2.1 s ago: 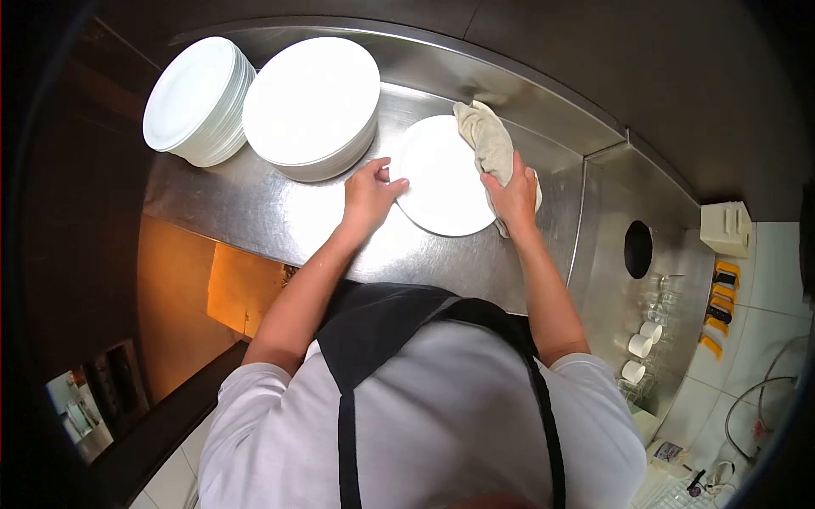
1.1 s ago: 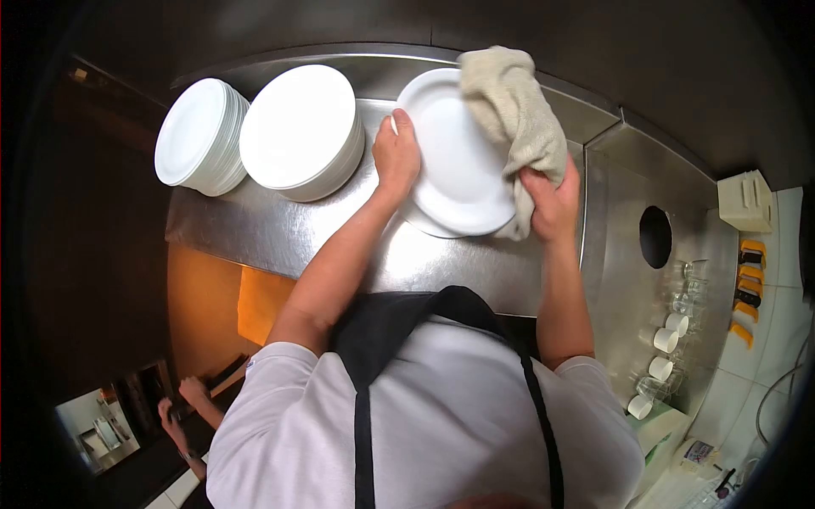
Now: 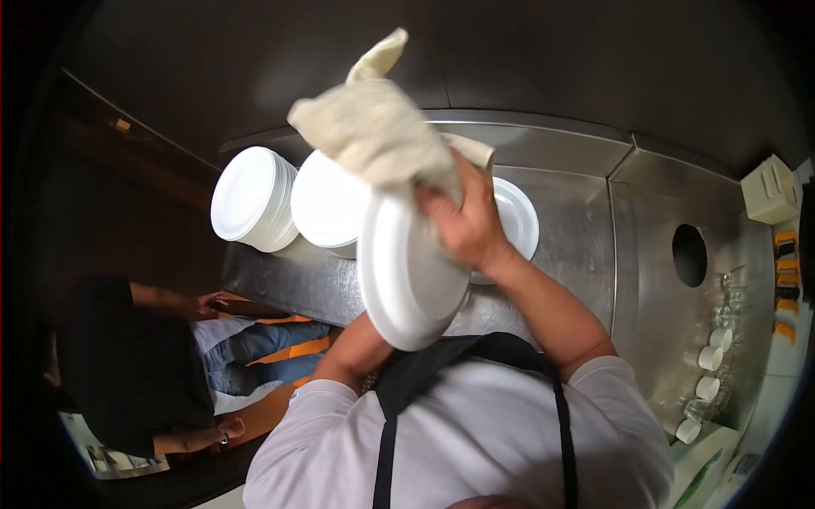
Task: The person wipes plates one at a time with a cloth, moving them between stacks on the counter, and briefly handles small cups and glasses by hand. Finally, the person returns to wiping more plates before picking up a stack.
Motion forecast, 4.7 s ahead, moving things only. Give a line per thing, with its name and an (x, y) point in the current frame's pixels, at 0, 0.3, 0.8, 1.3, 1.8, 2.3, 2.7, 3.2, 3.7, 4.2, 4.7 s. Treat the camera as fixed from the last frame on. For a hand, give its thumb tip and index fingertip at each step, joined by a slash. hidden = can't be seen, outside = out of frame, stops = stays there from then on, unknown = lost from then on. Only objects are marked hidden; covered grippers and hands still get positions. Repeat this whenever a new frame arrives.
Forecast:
beige cloth: (379, 131) (468, 208) (512, 170) (420, 146) (513, 132) (521, 167) (525, 176) (491, 179) (462, 222) (458, 183) (404, 200)
white plate: (411, 255) (408, 185) (432, 126) (401, 250) (324, 236) (313, 212) (323, 191) (314, 182) stops
white plate: (513, 227) (513, 227) (513, 227) (513, 227) (513, 227) (513, 227) (513, 227) (469, 226) (440, 192) (411, 167) (428, 148)
left hand: (425, 210)/(436, 228) (372, 128)/(384, 149) (413, 175)/(382, 147) (392, 241)/(395, 209) (303, 251)/(305, 241) (296, 235)/(299, 233) (305, 224)/(281, 230) (448, 241)/(435, 235) (412, 191)/(419, 180) (363, 183)/(379, 168) (349, 181)/(362, 159)
right hand: (414, 205)/(411, 158) (449, 267)/(450, 212) (489, 156)/(494, 144) (444, 194)/(430, 155) (512, 123)/(517, 104) (528, 146)/(530, 133) (536, 152)/(534, 140) (488, 201)/(496, 176) (475, 257)/(469, 221) (462, 192)/(470, 149) (406, 212)/(395, 162)

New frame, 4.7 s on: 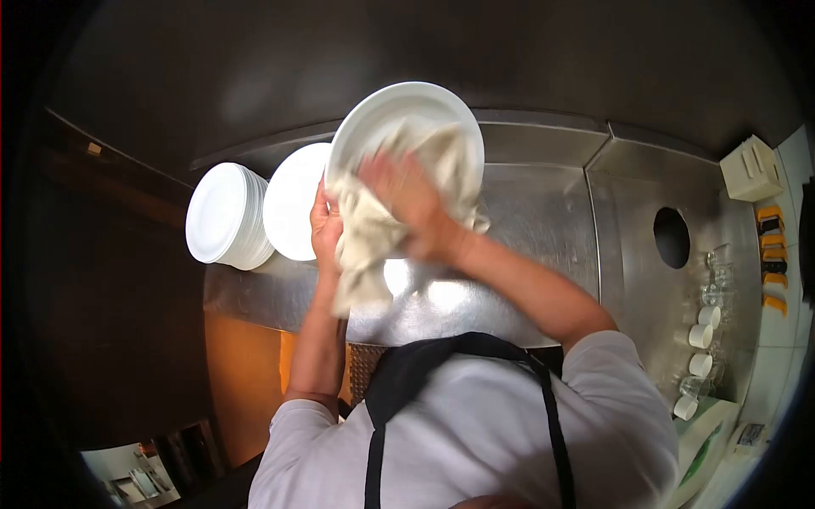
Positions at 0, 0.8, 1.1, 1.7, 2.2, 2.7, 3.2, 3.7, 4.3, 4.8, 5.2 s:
beige cloth: (382, 216) (392, 160) (388, 228) (515, 119) (488, 158) (470, 275) (437, 195) (428, 223) (467, 185) (474, 188) (474, 188)
white plate: (405, 165) (398, 180) (361, 152) (419, 180) (411, 196) (384, 176) (359, 118) (368, 287) (225, 263) (207, 233) (217, 210)
left hand: (323, 199)/(334, 174) (323, 191)/(350, 169) (271, 194)/(306, 161) (334, 164)/(338, 161) (340, 173)/(344, 171) (311, 161)/(307, 160) (310, 193)/(299, 158) (355, 267)/(357, 228) (206, 302)/(197, 290) (186, 268)/(177, 260) (193, 248)/(178, 255)
right hand: (385, 228)/(370, 178) (409, 140)/(379, 83) (383, 262)/(343, 228) (406, 204)/(399, 162) (404, 241)/(399, 204) (426, 248)/(423, 216) (419, 182)/(417, 143) (377, 232)/(353, 222) (461, 204)/(465, 182) (389, 236)/(399, 223) (363, 226)/(373, 217)

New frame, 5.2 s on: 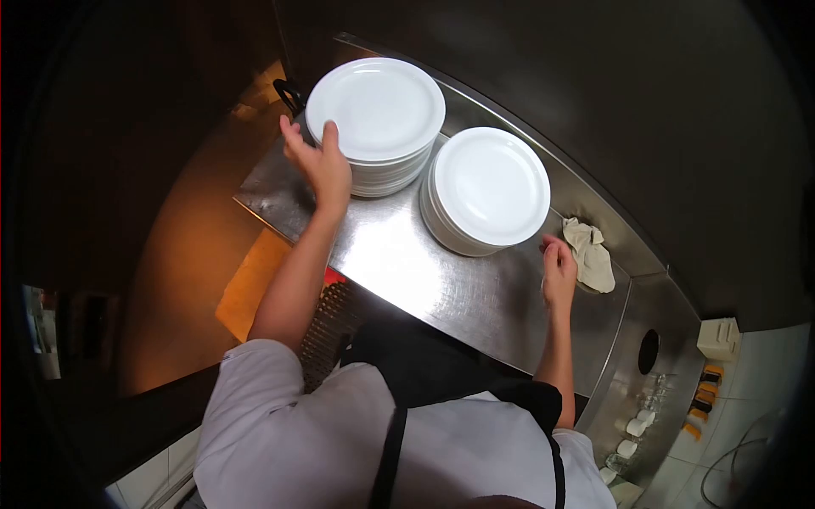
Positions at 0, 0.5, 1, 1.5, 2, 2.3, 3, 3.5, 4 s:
white plate: (492, 186) (486, 196) (498, 259) (373, 60) (366, 64) (372, 68) (374, 70) (364, 62) (373, 70)
stack of white plates: (485, 195) (484, 202) (496, 262) (368, 69) (358, 76) (365, 80) (366, 81) (360, 70) (371, 77)
left hand: (338, 128)/(296, 117) (452, 202)/(438, 178) (449, 258)/(440, 223) (287, 29)/(322, 22) (304, 34)/(333, 35) (310, 34)/(336, 35) (319, 26)/(344, 35) (320, 21)/(341, 29) (322, 26)/(349, 25)
right hand: (549, 244)/(545, 238) (534, 191)/(511, 190) (558, 275)/(538, 268) (491, 91)/(476, 94) (452, 76)/(443, 79) (461, 86)/(449, 88) (465, 86)/(457, 96) (448, 74)/(440, 87) (462, 94)/(454, 100)

